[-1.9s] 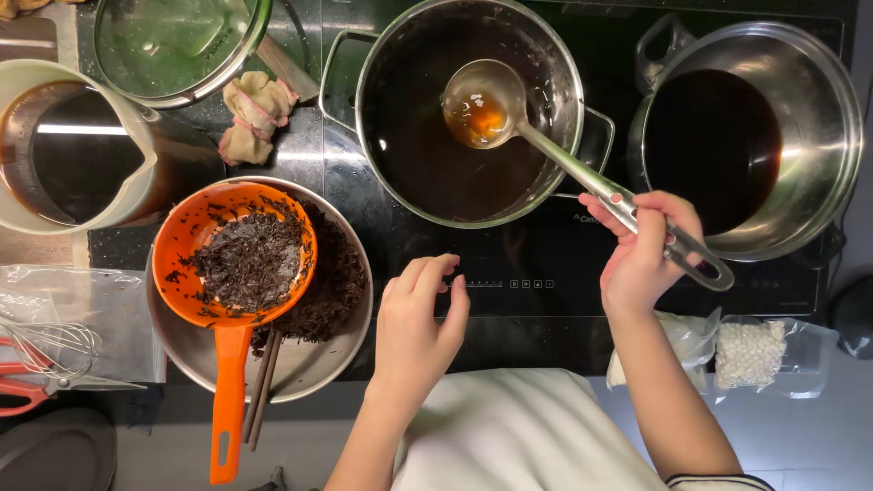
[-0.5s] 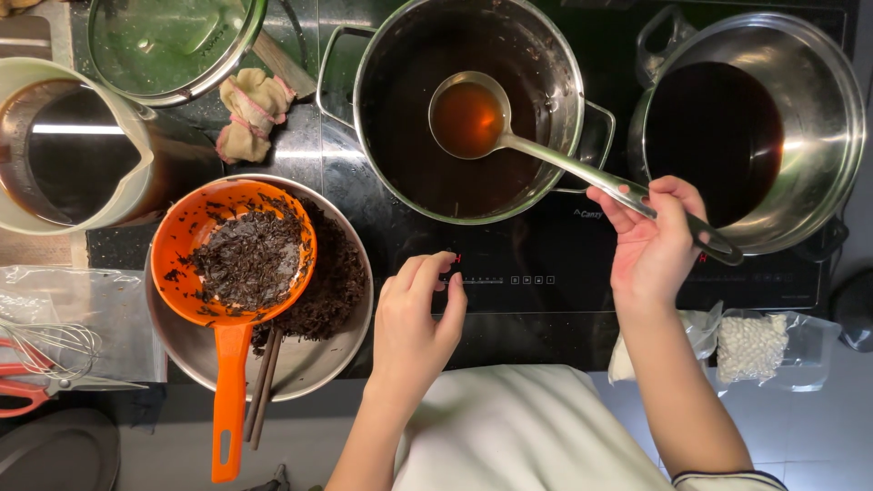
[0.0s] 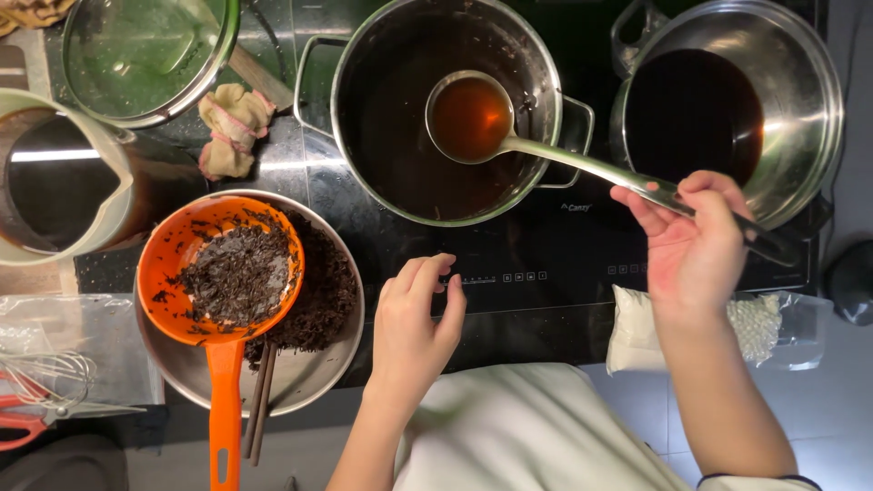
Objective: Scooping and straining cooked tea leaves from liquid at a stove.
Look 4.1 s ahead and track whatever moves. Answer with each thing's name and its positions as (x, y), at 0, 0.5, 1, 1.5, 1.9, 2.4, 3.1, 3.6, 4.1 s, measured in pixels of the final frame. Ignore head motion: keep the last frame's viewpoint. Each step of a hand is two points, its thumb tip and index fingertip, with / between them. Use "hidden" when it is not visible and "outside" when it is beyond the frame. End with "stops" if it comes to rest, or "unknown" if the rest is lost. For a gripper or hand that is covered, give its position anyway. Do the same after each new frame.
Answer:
long-handled metal ladle: (576, 160) (598, 167) (607, 170) (735, 179) (802, 220) (792, 214) (599, 156) (552, 140) (564, 136)
left hand: (457, 281)/(453, 261) (471, 284)/(470, 263) (483, 286)/(483, 265) (584, 287)/(587, 267) (660, 258)/(666, 231) (654, 263)/(656, 240) (546, 295)/(539, 274) (512, 293)/(508, 272) (513, 289)/(507, 269)
right hand: (692, 190)/(691, 182) (712, 201)/(707, 195) (712, 203)/(712, 199) (859, 238)/(863, 230) outside (795, 289)/(778, 292) (676, 211)/(671, 216) (620, 181)/(607, 185) (666, 157)/(663, 153)

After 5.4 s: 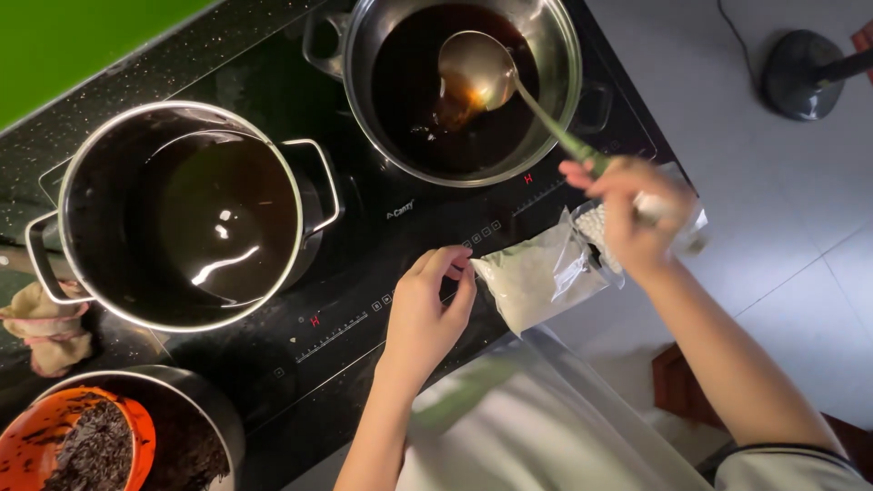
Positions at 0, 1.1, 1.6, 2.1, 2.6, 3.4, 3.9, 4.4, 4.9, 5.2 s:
long-handled metal ladle: (550, 123) (250, 227) (267, 216) (286, 190) (320, 178) (574, 120) (552, 127) (435, 104) (252, 205) (259, 226)
left hand: (470, 273)/(467, 252) (322, 355)/(317, 340) (316, 353)/(310, 339) (325, 351)/(320, 338) (352, 340)/(345, 323) (488, 272)/(485, 251) (483, 276)/(479, 257) (390, 322)/(384, 305) (330, 363)/(326, 349) (324, 366)/(319, 351)
right hand: (617, 164)/(601, 183) (316, 232)/(309, 247) (340, 183)/(330, 187) (364, 151)/(356, 156) (410, 141)/(401, 144) (661, 135)/(663, 137) (592, 186)/(584, 197) (583, 125)/(586, 124) (320, 211)/(314, 229) (325, 210)/(318, 222)

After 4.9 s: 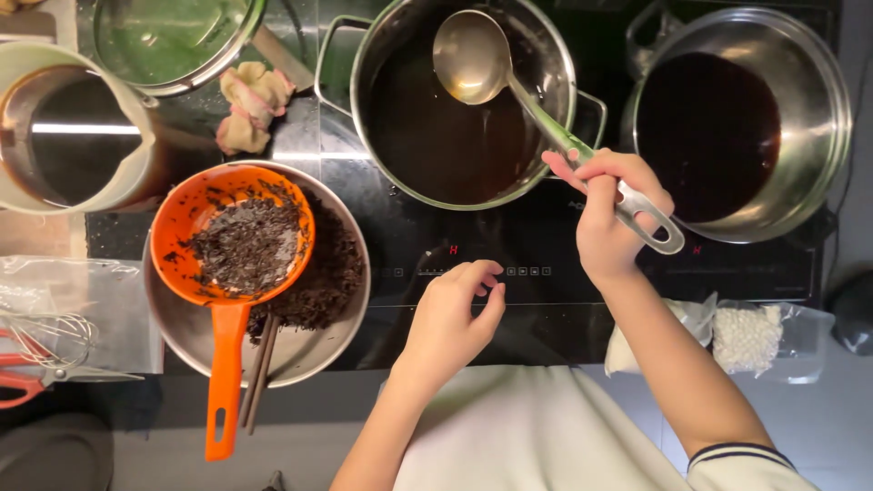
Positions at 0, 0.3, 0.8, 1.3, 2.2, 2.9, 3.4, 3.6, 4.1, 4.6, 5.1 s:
long-handled metal ladle: (547, 123) (522, 142) (545, 143) (603, 144) (824, 212) (807, 213) (582, 151) (550, 140) (529, 168) (557, 163) (582, 160)
left hand: (502, 287)/(499, 274) (493, 286)/(492, 272) (498, 282)/(495, 267) (529, 287)/(526, 272) (650, 309)/(650, 291) (633, 306)/(629, 289) (529, 286)/(523, 270) (498, 285)/(494, 271) (488, 285)/(485, 272) (494, 286)/(491, 273) (508, 288)/(505, 273)
right hand: (598, 165)/(583, 175) (590, 166)/(581, 172) (648, 162)/(642, 159) (714, 168)/(710, 163) outside outside (655, 218)/(647, 226) (597, 198)/(582, 206) (609, 194)/(601, 198) (657, 193)/(653, 184) (687, 186)/(684, 180)

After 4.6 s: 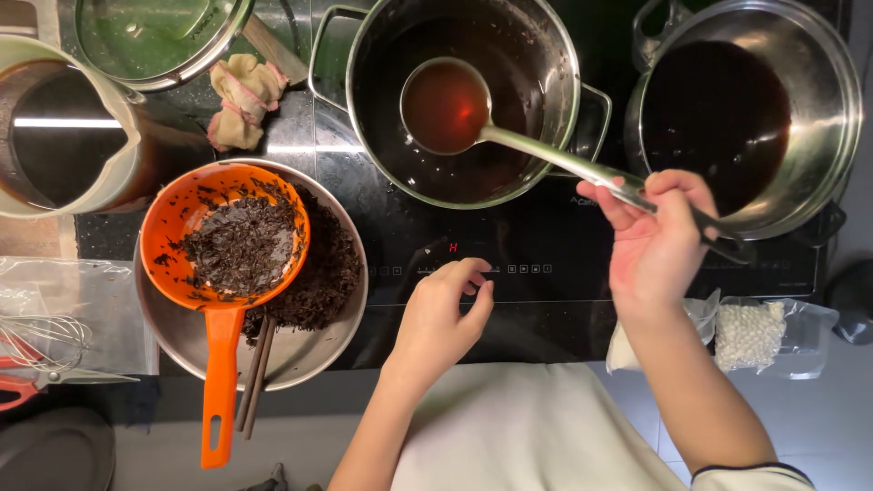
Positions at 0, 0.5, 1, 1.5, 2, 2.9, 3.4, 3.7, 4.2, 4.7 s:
long-handled metal ladle: (554, 157) (580, 153) (711, 158) (822, 222) (824, 215) (545, 155) (540, 169) (570, 160) (600, 155) (770, 167)
left hand: (490, 284)/(487, 270) (504, 286)/(501, 270) (587, 291)/(584, 274) (665, 311)/(665, 291) (666, 306)/(663, 289) (498, 289)/(495, 275) (494, 289)/(491, 275) (497, 287)/(494, 275) (518, 291)/(513, 278) (602, 301)/(596, 285)
right hand: (657, 188)/(653, 178) (689, 180)/(685, 174) (857, 214)/(861, 210) outside (840, 294)/(814, 302) (608, 205)/(589, 215) (634, 191)/(627, 186) (681, 191)/(682, 182) (712, 188)/(711, 186) outside

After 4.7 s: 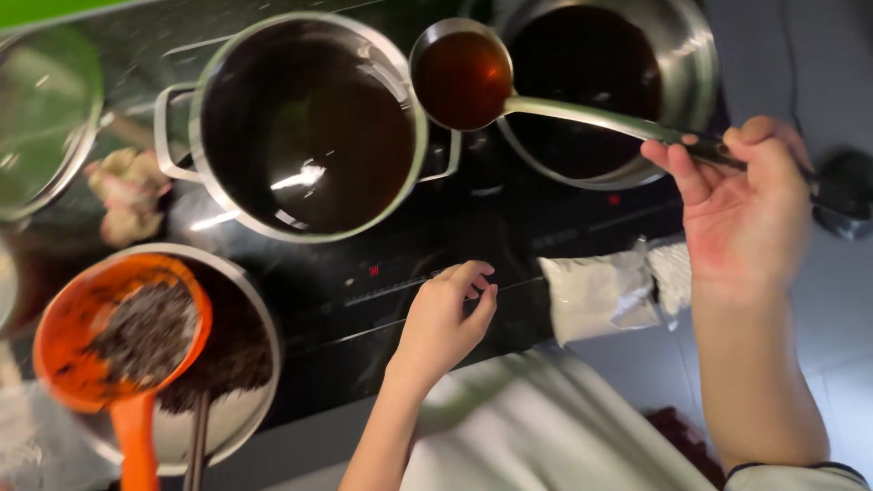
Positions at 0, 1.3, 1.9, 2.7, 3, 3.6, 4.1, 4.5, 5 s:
long-handled metal ladle: (602, 119) (578, 103) (383, 169) (415, 163) (434, 161) (479, 147) (653, 133) (717, 137) (698, 116)
left hand: (496, 288)/(491, 273) (472, 297)/(466, 284) (422, 325)/(415, 310) (480, 339)/(471, 325) (474, 330)/(462, 312) (488, 311)/(478, 292) (573, 288)/(565, 268) (621, 273)/(610, 256) (581, 277)/(569, 262)
right hand: (745, 138)/(748, 141) (722, 157)/(726, 155) (453, 181)/(445, 192) (499, 141)/(491, 141) (520, 139)/(513, 140) (587, 129)/(581, 128) (771, 138)/(775, 133) (792, 178)/(776, 194) (802, 157)/(820, 154)

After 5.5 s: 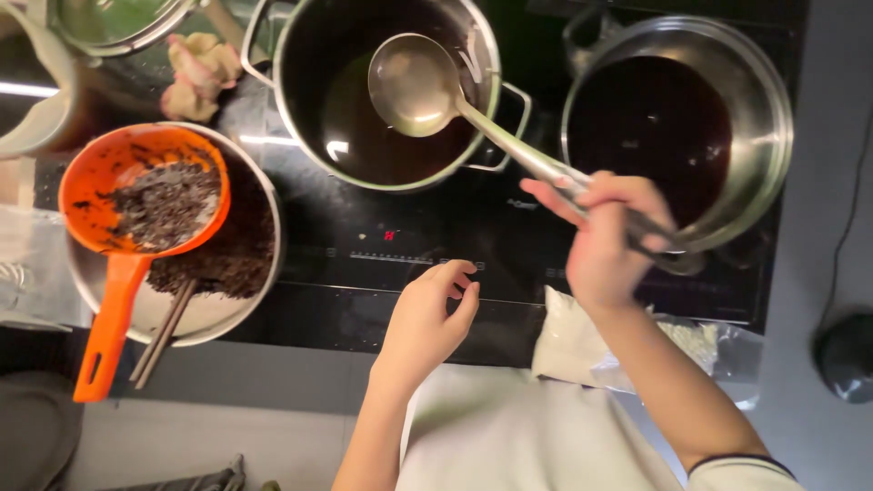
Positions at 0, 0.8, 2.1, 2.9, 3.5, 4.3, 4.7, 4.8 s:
long-handled metal ladle: (510, 143) (447, 141) (500, 142) (490, 130) (498, 114) (468, 115) (468, 121) (469, 123)
left hand: (477, 286)/(474, 272) (437, 280)/(436, 266) (470, 294)/(467, 279) (464, 294)/(461, 281) (458, 296)/(454, 283) (451, 296)/(447, 282) stops
right hand: (598, 191)/(593, 199) (527, 149)/(517, 145) (577, 169)/(565, 174) (556, 169)/(541, 179) (572, 147)/(558, 153) (540, 131)/(529, 134) (542, 132)/(533, 133) (547, 131)/(539, 128)

